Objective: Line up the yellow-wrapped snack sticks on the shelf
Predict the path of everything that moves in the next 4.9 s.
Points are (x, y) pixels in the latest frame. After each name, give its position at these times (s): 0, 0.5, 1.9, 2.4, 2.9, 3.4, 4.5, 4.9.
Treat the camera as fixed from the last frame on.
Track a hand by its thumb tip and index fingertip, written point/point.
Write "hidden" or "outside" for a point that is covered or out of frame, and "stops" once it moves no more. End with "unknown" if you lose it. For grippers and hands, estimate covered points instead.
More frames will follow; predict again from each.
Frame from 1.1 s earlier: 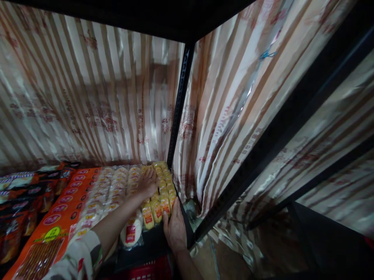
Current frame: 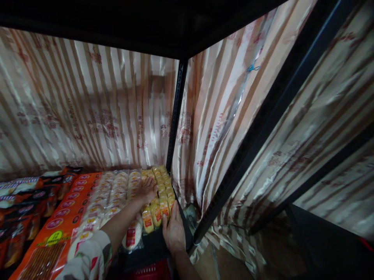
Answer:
left hand: (157, 186)/(154, 180) (160, 221)/(161, 203) (152, 237)/(151, 216) (151, 249)/(158, 226) (159, 220)/(163, 206) (165, 192)/(167, 188) (151, 255)/(158, 236) (145, 238)/(147, 217)

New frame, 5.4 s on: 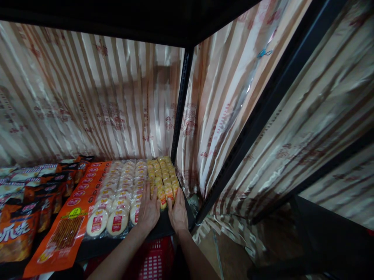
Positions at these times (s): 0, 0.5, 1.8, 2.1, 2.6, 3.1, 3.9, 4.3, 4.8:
left hand: (157, 200)/(156, 188) (158, 196)/(159, 186) (162, 182)/(159, 173) (163, 180)/(160, 174) (162, 174)/(159, 170) (163, 175)/(161, 172) (160, 169)/(158, 166) (155, 164)/(155, 161) (158, 164)/(158, 162)
right hand: (170, 199)/(179, 189) (170, 198)/(179, 189) (170, 198)/(179, 189) (170, 198)/(179, 189) (170, 198)/(179, 189) (170, 199)/(179, 189) (168, 200)/(181, 188) (154, 218)/(161, 203) (155, 207)/(155, 208)

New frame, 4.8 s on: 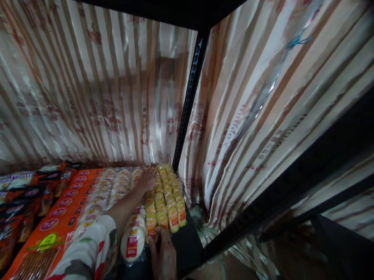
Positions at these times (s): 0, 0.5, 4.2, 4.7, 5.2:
left hand: (157, 174)/(158, 171) (158, 176)/(157, 172) (168, 237)/(166, 218) (171, 235)/(165, 217) (170, 234)/(166, 216)

